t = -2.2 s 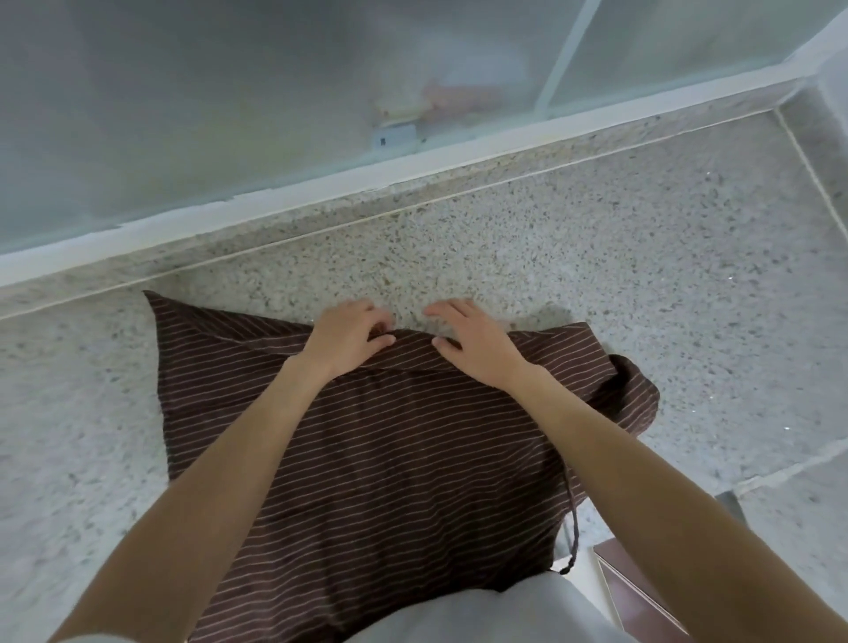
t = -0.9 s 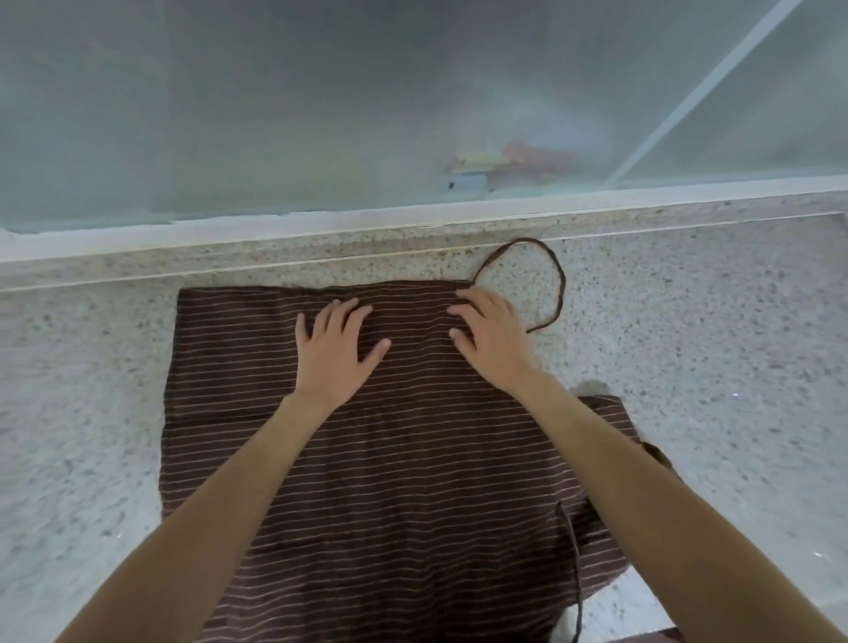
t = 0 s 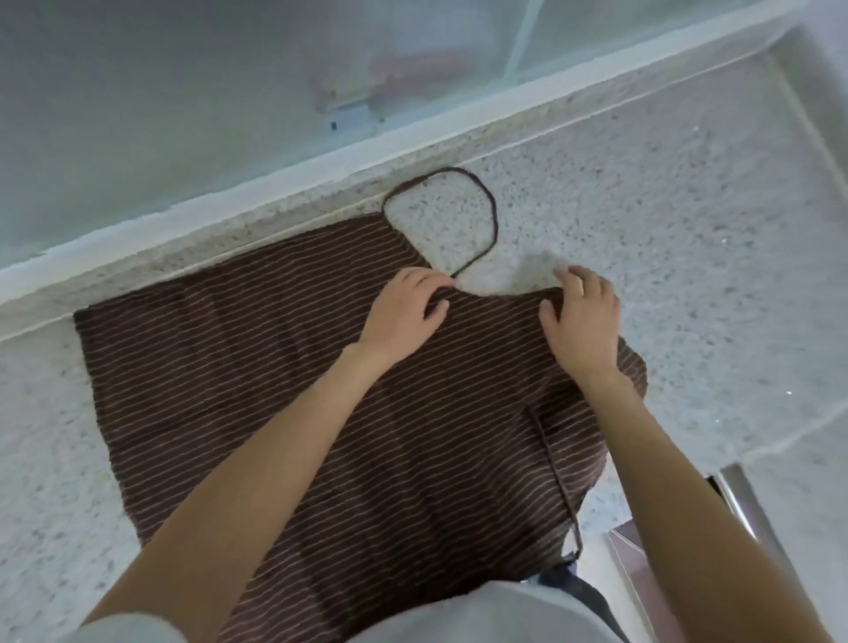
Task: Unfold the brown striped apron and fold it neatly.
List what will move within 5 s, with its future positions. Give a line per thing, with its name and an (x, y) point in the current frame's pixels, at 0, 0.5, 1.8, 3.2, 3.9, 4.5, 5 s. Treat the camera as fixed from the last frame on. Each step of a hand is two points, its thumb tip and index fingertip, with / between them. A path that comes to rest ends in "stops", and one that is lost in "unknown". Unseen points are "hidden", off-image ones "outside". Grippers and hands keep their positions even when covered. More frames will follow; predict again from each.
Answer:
brown striped apron: (378, 431) (419, 431) (469, 433) (429, 457) (408, 495) (399, 509) (419, 578)
left hand: (446, 299)/(450, 280) (587, 309)/(574, 278) (658, 283)/(680, 268) (538, 483)/(527, 446) (462, 620)/(458, 574) (464, 623)/(460, 576) outside
right hand: (547, 299)/(561, 272) (669, 360)/(671, 343) (788, 397)/(791, 398) (576, 532)/(579, 515) (546, 590)/(543, 570) outside/(552, 622) outside

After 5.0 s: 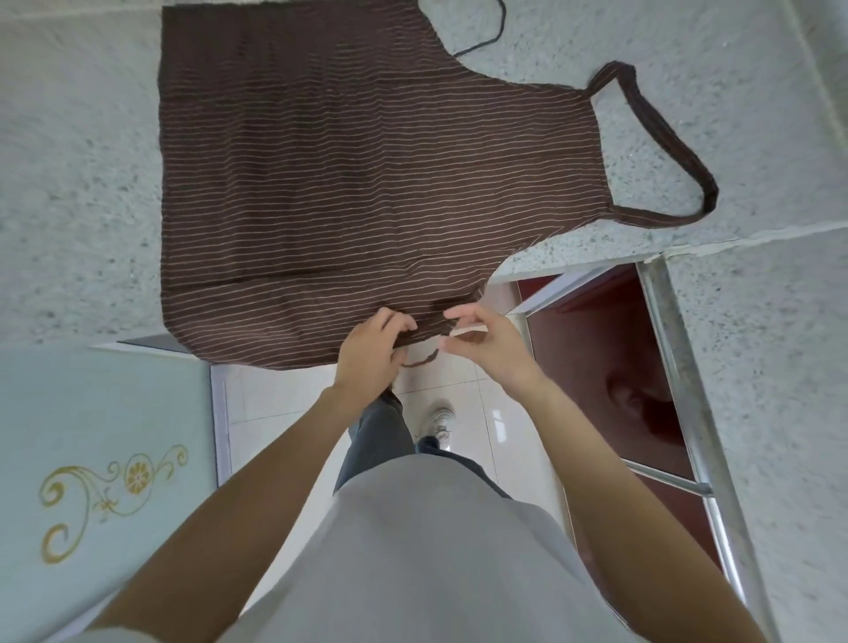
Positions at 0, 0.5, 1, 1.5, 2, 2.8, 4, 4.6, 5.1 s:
brown striped apron: (364, 186) (357, 187) (357, 198) (372, 238) (336, 176) (322, 138) (336, 132) (334, 128) (363, 123)
left hand: (408, 343)/(412, 327) (404, 327)/(405, 320) (301, 346)/(313, 333) (225, 348)/(228, 341) (145, 120)/(146, 119) (181, 37)/(188, 59) (346, 120)/(337, 81) (367, 160)/(369, 113) (497, 180)/(491, 137)
right hand: (437, 340)/(443, 317) (424, 327)/(425, 310) (478, 300)/(460, 293) (496, 275)/(489, 273) (457, 51)/(462, 50) (397, 5)/(407, 18) (407, 132)/(437, 119) (523, 33)/(526, 26) (555, 141)/(572, 120)

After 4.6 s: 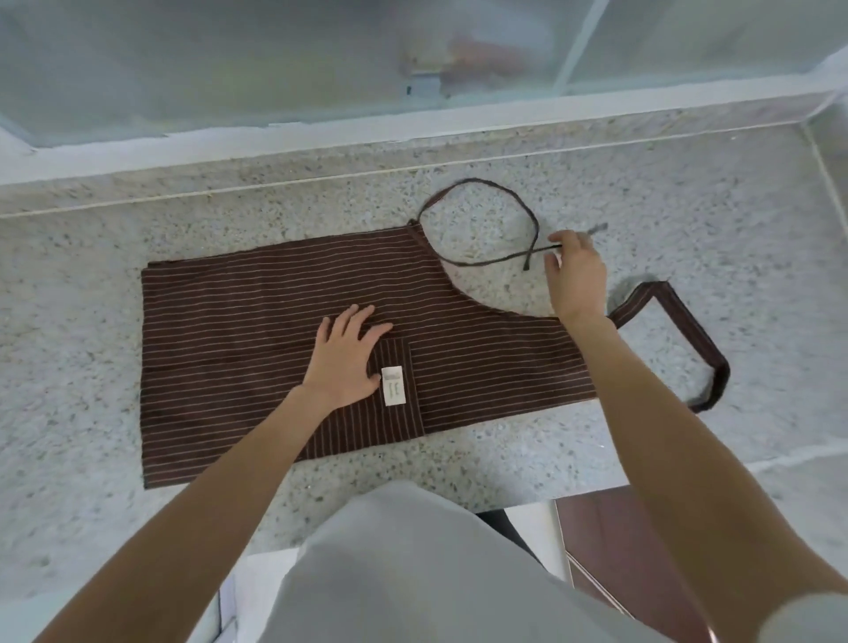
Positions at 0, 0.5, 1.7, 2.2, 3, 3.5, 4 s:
brown striped apron: (351, 345) (382, 351) (371, 348) (349, 378) (349, 314) (349, 314) (323, 341)
left hand: (384, 371)/(388, 319) (523, 400)/(516, 345) (328, 465)/(316, 416) (218, 435)/(225, 421) (188, 299)/(201, 293) (297, 318)/(289, 281) (290, 362)/(295, 308)
right hand: (552, 253)/(555, 240) (584, 353)/(602, 328) (401, 433)/(396, 415) (403, 404)/(409, 397) (368, 251)/(376, 249) (380, 261)/(385, 260) (472, 366)/(470, 319)

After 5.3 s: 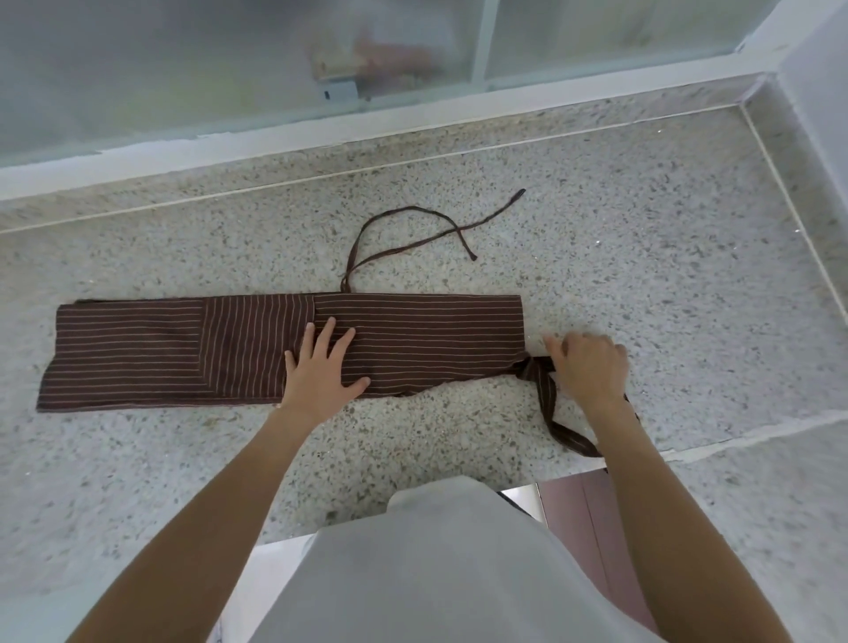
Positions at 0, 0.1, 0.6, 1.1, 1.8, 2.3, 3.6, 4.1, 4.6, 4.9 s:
brown striped apron: (292, 349) (289, 350) (320, 367) (328, 336) (327, 340) (312, 350) (435, 313) (464, 315) (473, 323) (480, 324)
left hand: (369, 376)/(350, 325) (369, 376)/(351, 327) (239, 402)/(239, 373) (145, 410)/(107, 380) (127, 422)/(117, 430) (120, 367)/(118, 359) (371, 383)/(325, 355) (361, 385)/(373, 343) (365, 386)/(381, 351) (378, 382)/(396, 349)
right hand: (553, 333)/(572, 358) (543, 340)/(555, 354) (284, 408)/(276, 379) (337, 377)/(316, 351) (307, 421)/(318, 384) (303, 416)/(313, 376) (465, 285)/(482, 278) (545, 324)/(560, 304) (581, 325)/(572, 296) (587, 330)/(577, 298)

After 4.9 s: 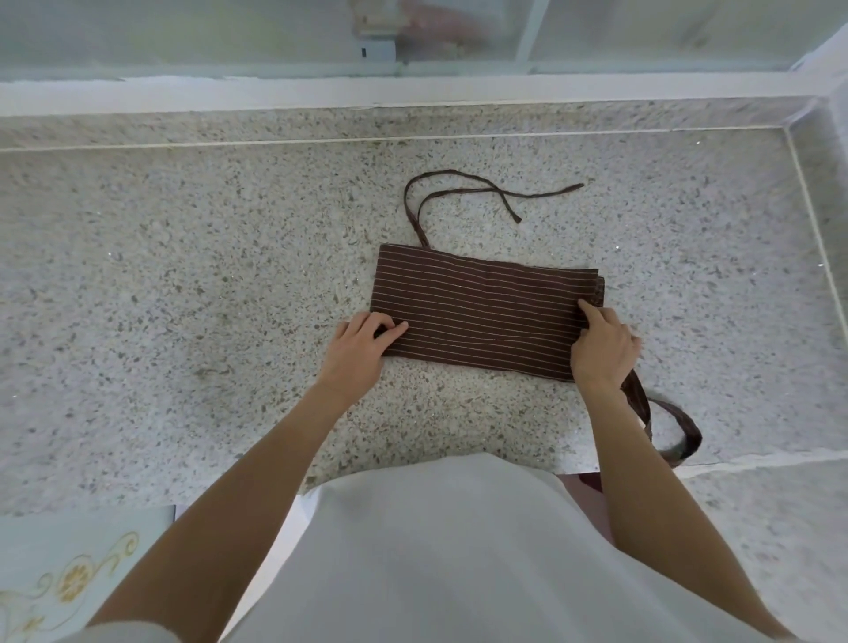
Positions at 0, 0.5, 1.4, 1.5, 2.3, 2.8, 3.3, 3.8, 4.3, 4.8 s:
brown striped apron: (486, 313) (485, 316) (482, 306) (484, 291) (494, 279) (496, 278) (505, 252) (485, 275) (461, 316) (454, 312)
left hand: (375, 356)/(398, 325) (397, 296)/(413, 270) (397, 355)/(401, 351) (415, 339)/(419, 335) (470, 220)/(471, 216) (460, 329)/(466, 280) (468, 241)/(451, 239) (459, 236)/(455, 220) (472, 352)/(469, 292) (450, 337)/(443, 281)
right hand: (593, 334)/(588, 301) (489, 346)/(483, 330) (506, 372)/(507, 333) (506, 365)/(505, 346) (528, 323)/(547, 315) (524, 355)/(529, 310) (553, 244)/(561, 249) (520, 299)/(526, 305) (480, 325)/(481, 302) (463, 332)/(471, 295)

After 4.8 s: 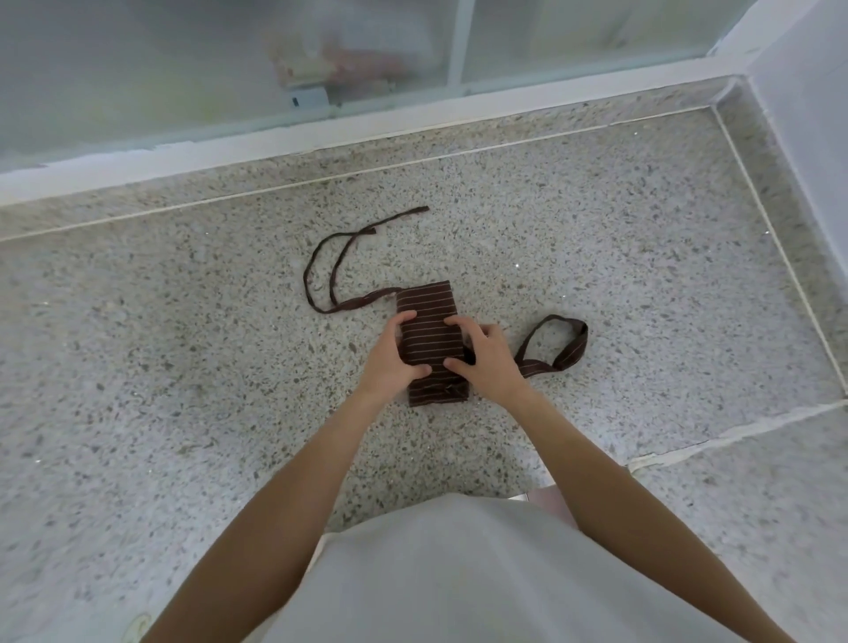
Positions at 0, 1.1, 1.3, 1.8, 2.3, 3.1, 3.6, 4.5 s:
brown striped apron: (432, 342) (437, 387) (441, 375) (471, 314) (438, 355) (458, 327) (435, 342) (406, 298)
left hand: (433, 368)/(415, 313) (433, 411)/(418, 376) (436, 388)/(422, 358) (403, 355)/(405, 351) (391, 334)/(396, 328) (409, 366)/(428, 378) (406, 337)/(404, 342) (398, 301)/(398, 291)
right hand: (444, 361)/(446, 322) (449, 406)/(449, 366) (440, 397)/(449, 363) (489, 324)/(511, 305) (466, 350)/(434, 323) (464, 359)/(468, 306) (436, 349)/(440, 314) (405, 293)/(394, 275)

